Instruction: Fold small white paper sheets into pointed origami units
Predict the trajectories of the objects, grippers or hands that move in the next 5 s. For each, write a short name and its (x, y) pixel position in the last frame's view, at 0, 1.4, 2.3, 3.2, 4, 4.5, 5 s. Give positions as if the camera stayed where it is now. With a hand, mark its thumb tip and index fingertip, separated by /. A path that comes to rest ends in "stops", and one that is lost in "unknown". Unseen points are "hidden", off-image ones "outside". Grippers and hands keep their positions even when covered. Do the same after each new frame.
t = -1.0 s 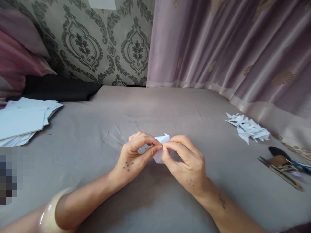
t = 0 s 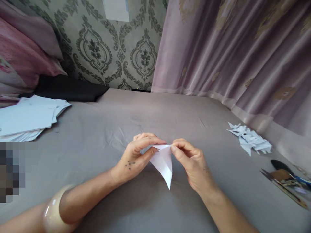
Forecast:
white origami paper: (163, 162) (169, 164) (170, 169) (172, 173) (174, 175) (170, 169) (170, 156)
left hand: (159, 148)/(167, 146) (162, 153)/(170, 153) (165, 157)/(165, 154) (167, 156)/(166, 161) (165, 152)/(163, 153) (165, 150)/(164, 154) (172, 150)/(169, 147)
right hand: (173, 147)/(173, 154) (173, 151)/(175, 156) (176, 154)/(176, 158) (171, 158)/(166, 155) (170, 152)/(170, 158) (169, 152)/(166, 151) (173, 139)/(170, 140)

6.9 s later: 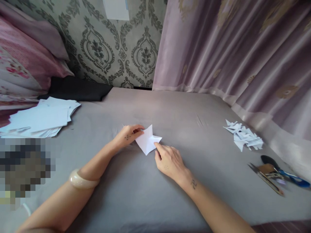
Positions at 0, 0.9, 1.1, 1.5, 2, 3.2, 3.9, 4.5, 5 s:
white origami paper: (148, 140) (149, 136) (147, 138) (147, 139) (147, 138) (147, 138) (156, 135) (154, 137) (153, 136)
left hand: (143, 132)/(144, 131) (149, 148)/(152, 149) (146, 148)/(149, 149) (149, 146)/(148, 149) (148, 143)/(146, 146) (148, 143)/(145, 146) (152, 144)/(153, 145) (147, 149)/(146, 151) (145, 146)/(145, 149)
right hand: (159, 152)/(154, 146) (162, 148)/(156, 141) (160, 150)/(155, 146) (158, 149)/(156, 151) (158, 148)/(157, 151) (155, 155)/(152, 146) (159, 147)/(156, 145) (155, 149)/(154, 151) (153, 143)/(155, 147)

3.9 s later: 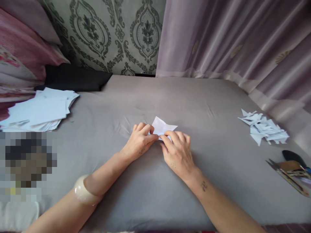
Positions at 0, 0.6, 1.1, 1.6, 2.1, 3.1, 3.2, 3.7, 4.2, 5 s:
white origami paper: (161, 128) (159, 130) (157, 129) (155, 128) (155, 128) (157, 130) (158, 130) (157, 129) (155, 130) (154, 130)
left hand: (156, 138)/(157, 139) (151, 143)/(150, 145) (149, 140)/(149, 142) (148, 138)/(147, 142) (148, 138)/(146, 142) (151, 143)/(159, 143) (150, 144)/(158, 143) (147, 145)/(160, 140) (146, 148)/(153, 146) (139, 138)/(145, 139)
right hand: (164, 142)/(161, 138) (160, 143)/(159, 145) (158, 136)/(160, 141) (158, 134)/(159, 139) (157, 134)/(159, 138) (161, 127)/(159, 131) (170, 124)/(167, 125) (166, 142)/(160, 137) (163, 147)/(157, 139) (155, 151)/(154, 139)

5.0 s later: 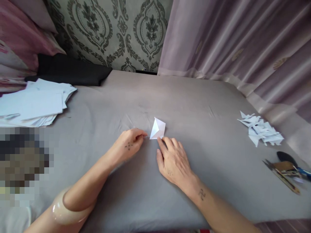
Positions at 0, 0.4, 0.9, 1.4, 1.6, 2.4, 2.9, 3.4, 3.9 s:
left hand: (142, 137)/(148, 138) (142, 134)/(146, 134) (144, 133)/(150, 132) (149, 134)/(157, 132) (151, 136)/(159, 135) (155, 138)/(158, 138) (158, 135)/(157, 139) (160, 134)/(158, 138) (161, 133)/(157, 138)
right hand: (160, 150)/(157, 139) (156, 152)/(153, 139) (154, 152)/(150, 140) (167, 142)/(164, 129) (169, 136)/(167, 125) (173, 140)/(165, 137) (169, 140)/(165, 139) (169, 136)/(167, 139) (169, 136)/(168, 138)

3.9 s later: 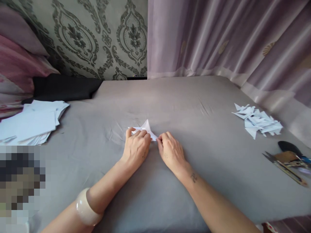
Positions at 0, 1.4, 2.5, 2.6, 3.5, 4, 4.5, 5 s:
white origami paper: (146, 130) (146, 130) (145, 130) (146, 131) (145, 131) (146, 131) (152, 132) (154, 134)
left hand: (150, 137)/(147, 143) (149, 137)/(148, 144) (149, 137)/(148, 143) (149, 137)/(148, 143) (146, 140)/(146, 142) (146, 140)/(147, 143) (147, 144)/(154, 142) (145, 148)/(147, 146)
right hand: (159, 139)/(159, 141) (163, 150)/(155, 140) (165, 149)/(158, 139) (163, 149)/(155, 140) (155, 152)/(151, 141) (162, 148)/(159, 147) (158, 145)/(155, 145) (160, 147)/(155, 146)

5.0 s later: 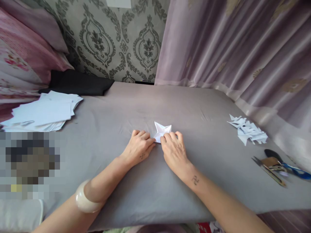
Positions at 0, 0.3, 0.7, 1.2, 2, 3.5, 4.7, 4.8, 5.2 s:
left hand: (154, 142)/(155, 142) (155, 143)/(154, 144) (153, 141)/(151, 146) (152, 140)/(151, 145) (151, 140)/(150, 143) (160, 147)/(161, 145) (163, 150)/(163, 142) (163, 150)/(162, 142) (161, 154)/(160, 148)
right hand: (167, 143)/(162, 143) (164, 143)/(158, 139) (162, 139)/(163, 144) (161, 136)/(161, 141) (160, 135)/(161, 138) (160, 134)/(159, 137) (169, 142)/(163, 139) (168, 143)/(163, 139) (165, 146)/(162, 139)

